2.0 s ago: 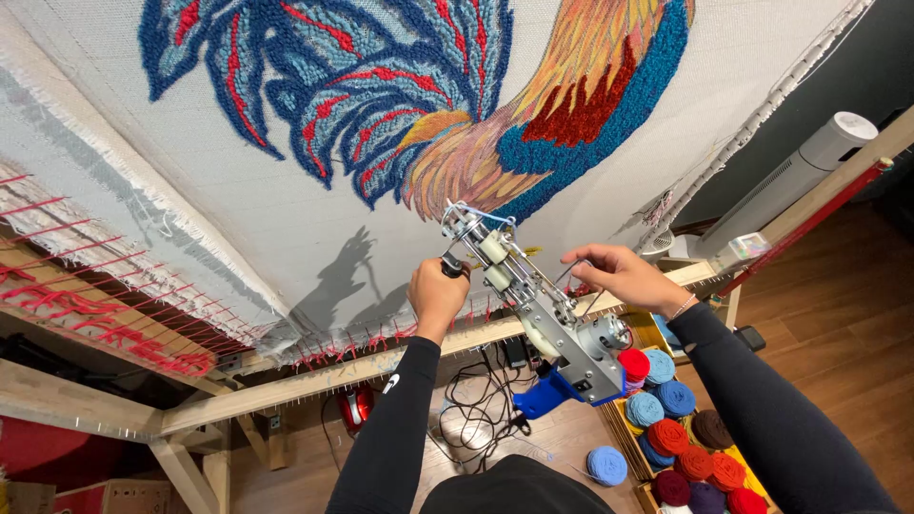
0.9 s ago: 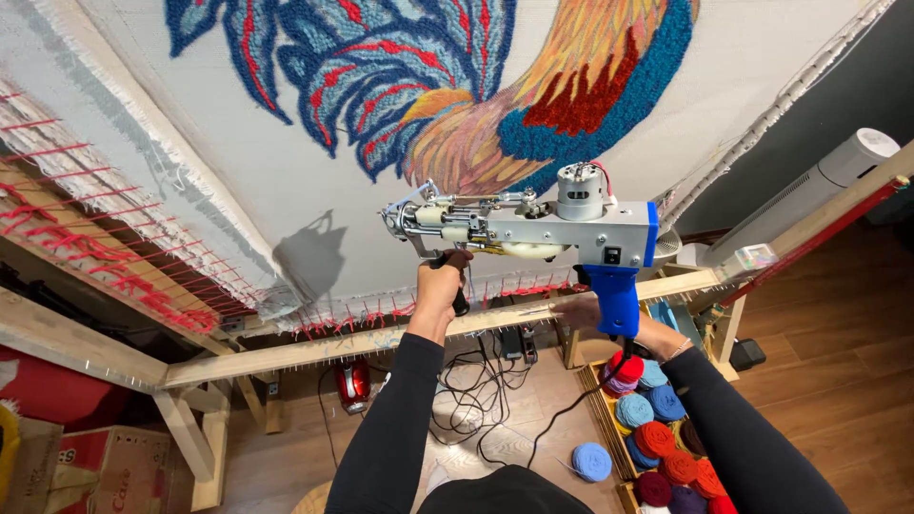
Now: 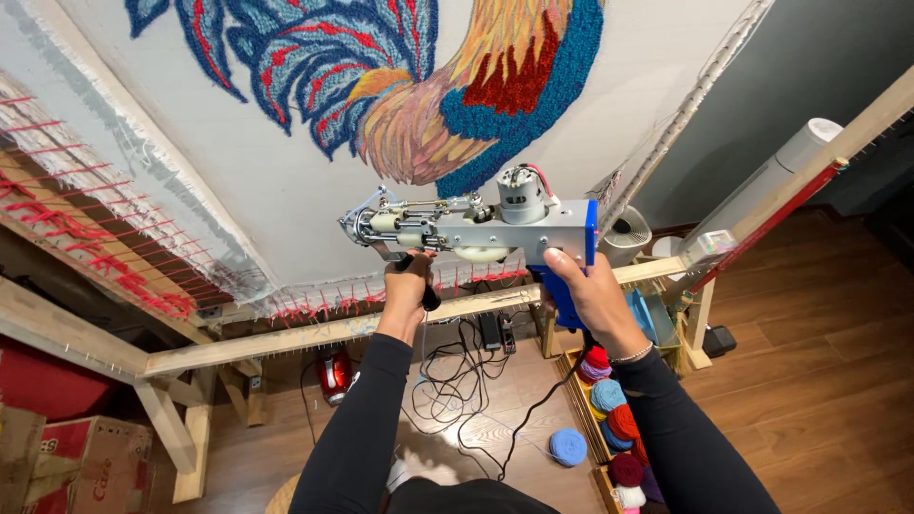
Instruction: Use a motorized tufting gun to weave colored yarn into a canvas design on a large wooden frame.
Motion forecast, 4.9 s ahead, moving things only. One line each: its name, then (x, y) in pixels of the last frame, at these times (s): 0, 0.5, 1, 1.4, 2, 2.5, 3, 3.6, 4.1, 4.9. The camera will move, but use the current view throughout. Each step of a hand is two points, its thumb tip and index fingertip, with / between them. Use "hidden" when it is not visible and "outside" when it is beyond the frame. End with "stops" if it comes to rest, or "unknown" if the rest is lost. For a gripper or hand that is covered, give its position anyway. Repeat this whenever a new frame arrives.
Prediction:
silver and blue tufting gun: (500, 236) (526, 255) (501, 240) (497, 240) (496, 235) (487, 228) (452, 224) (455, 219) (459, 215) (454, 208)
left hand: (427, 256)/(429, 258) (450, 245)/(448, 247) (438, 219)/(443, 223) (435, 216)/(442, 217) (435, 215)/(444, 215) (433, 209)/(436, 211) (424, 193)/(421, 198) (425, 186)/(417, 187) (420, 185)/(419, 181) (426, 175)/(422, 180)
right hand: (550, 255)/(543, 271) (532, 311)/(539, 318) (491, 293)/(488, 285) (482, 289)/(479, 283) (480, 285)/(478, 281) (470, 279)/(470, 275) (427, 275)/(437, 263) (422, 255)/(424, 249) (419, 246)/(418, 241) (430, 255)/(435, 248)

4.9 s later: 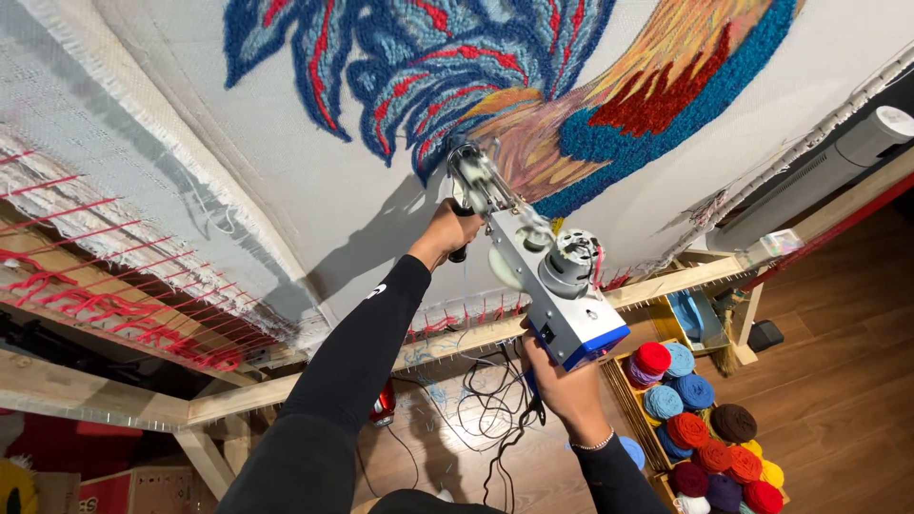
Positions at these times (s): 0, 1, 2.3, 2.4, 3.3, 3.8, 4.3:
silver and blue tufting gun: (536, 267) (571, 270) (609, 309) (607, 309) (606, 302) (556, 292) (532, 282)
left hand: (483, 218)/(479, 224) (505, 230)/(499, 238) (511, 288)/(501, 292) (513, 289)/(498, 290) (512, 289)/(494, 284) (497, 247)/(486, 254) (472, 227)/(471, 234)
right hand: (530, 342)/(531, 329) (581, 351)/(581, 345) (621, 393)/(610, 381) (617, 391)/(609, 390) (611, 382)/(603, 385) (553, 370)/(553, 376) (517, 354)/(513, 342)

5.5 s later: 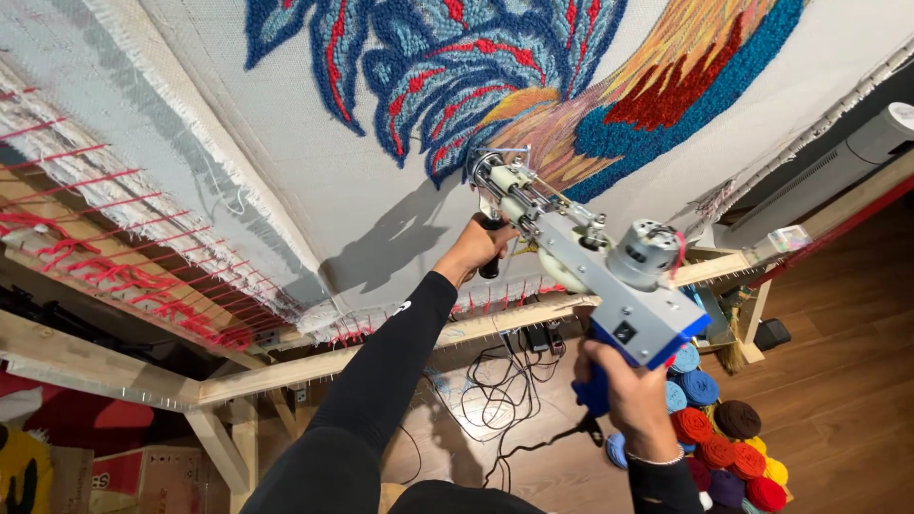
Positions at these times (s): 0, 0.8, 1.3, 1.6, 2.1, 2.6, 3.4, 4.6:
silver and blue tufting gun: (588, 268) (667, 295) (652, 301) (642, 301) stops
left hand: (520, 230)/(512, 234) (472, 177)/(488, 180) (495, 231)/(497, 231) (484, 197)/(482, 196) (472, 171)/(467, 173) (480, 177)/(465, 178) (476, 185)/(468, 184) (475, 206)/(468, 206)
right hand: (592, 346)/(590, 345) (658, 379)/(642, 345) (648, 386)/(638, 366) (642, 386)/(626, 362) (645, 386)/(642, 371) (643, 382)/(635, 366) stops

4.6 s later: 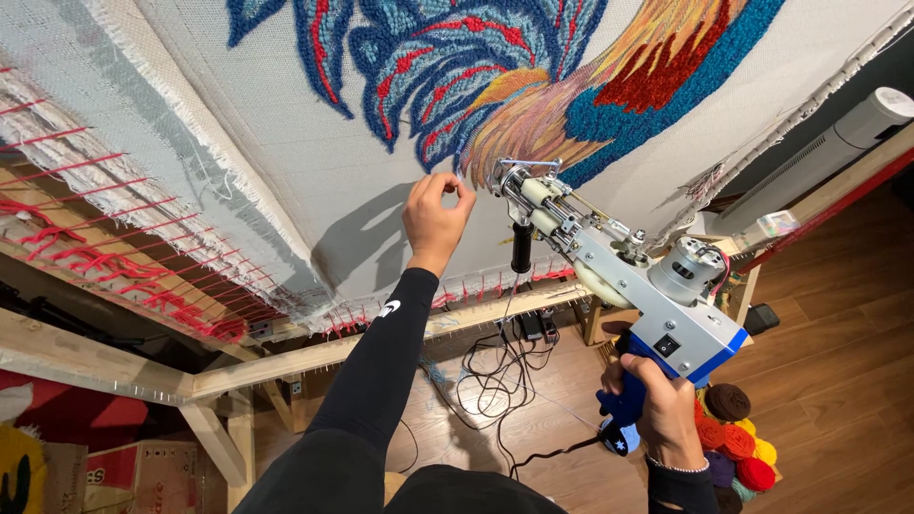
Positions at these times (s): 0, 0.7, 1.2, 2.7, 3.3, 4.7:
left hand: (462, 188)/(455, 188) (458, 154)/(452, 153) (466, 164)/(451, 161) (459, 149)/(452, 146) (466, 185)/(462, 189) (520, 250)/(519, 254)
right hand: (628, 358)/(619, 341) (631, 360)/(625, 344) (631, 362)/(615, 341) (635, 362)/(632, 362) (631, 364)/(622, 350) (617, 349)/(601, 331)

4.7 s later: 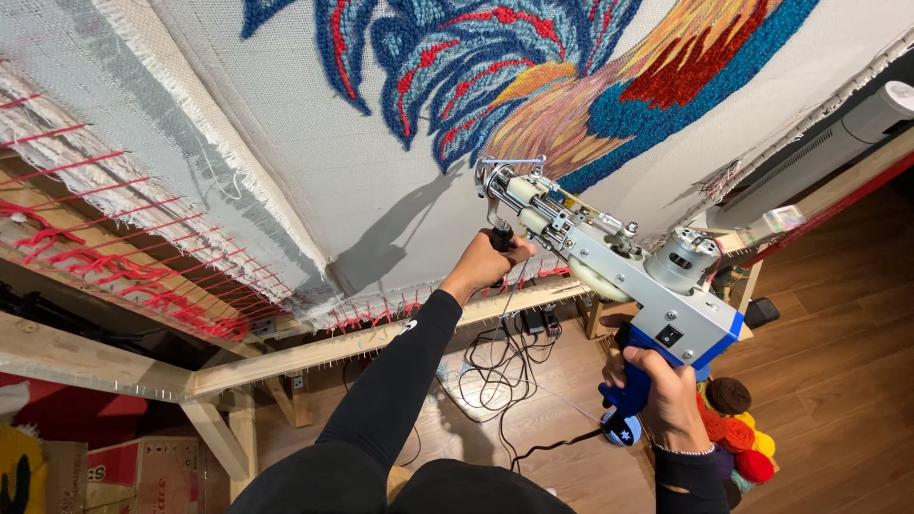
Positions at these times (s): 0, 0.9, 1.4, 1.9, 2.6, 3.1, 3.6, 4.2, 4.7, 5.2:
silver and blue tufting gun: (621, 271) (583, 254) (547, 243) (546, 233) (551, 228) (557, 241) (565, 232) (628, 245) (666, 266) (655, 268)
left hand: (530, 248)/(528, 252) (515, 223)/(509, 232) (484, 205)/(482, 211) (489, 196)/(484, 206) (486, 192)/(473, 199) (465, 202)/(463, 203) (489, 186)/(494, 202) (538, 204)/(530, 213) (473, 164)/(465, 165) (450, 145)/(444, 145)
right hand: (630, 352)/(614, 334) (590, 337)/(581, 326) (536, 315)/(534, 304) (536, 301)/(532, 290) (533, 300)/(523, 288) (547, 312)/(542, 299) (560, 307)/(556, 310) (618, 334)/(603, 315) (658, 357)/(637, 326) (649, 359)/(628, 328)

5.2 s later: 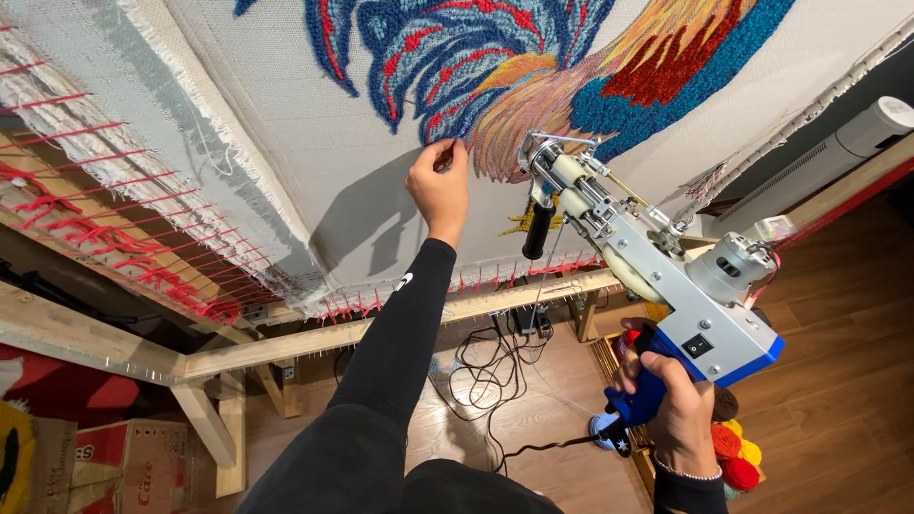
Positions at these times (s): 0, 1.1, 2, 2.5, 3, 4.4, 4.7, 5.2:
silver and blue tufting gun: (657, 268) (640, 276) (619, 264) (601, 251) (550, 249) (614, 267) (647, 274) (645, 283)
left hand: (459, 142)/(452, 142) (506, 205)/(500, 192) (533, 235)/(529, 241) (530, 224)/(522, 232) (496, 203)/(489, 196) (533, 219)/(528, 225) (554, 211)/(549, 219) (551, 228)/(544, 229)
right hand: (649, 358)/(628, 327) (633, 357)/(615, 328) (616, 343)/(597, 315) (600, 333)/(583, 311) (527, 311)/(523, 299) (607, 351)/(603, 343) (636, 365)/(619, 331) (640, 369)/(625, 339)

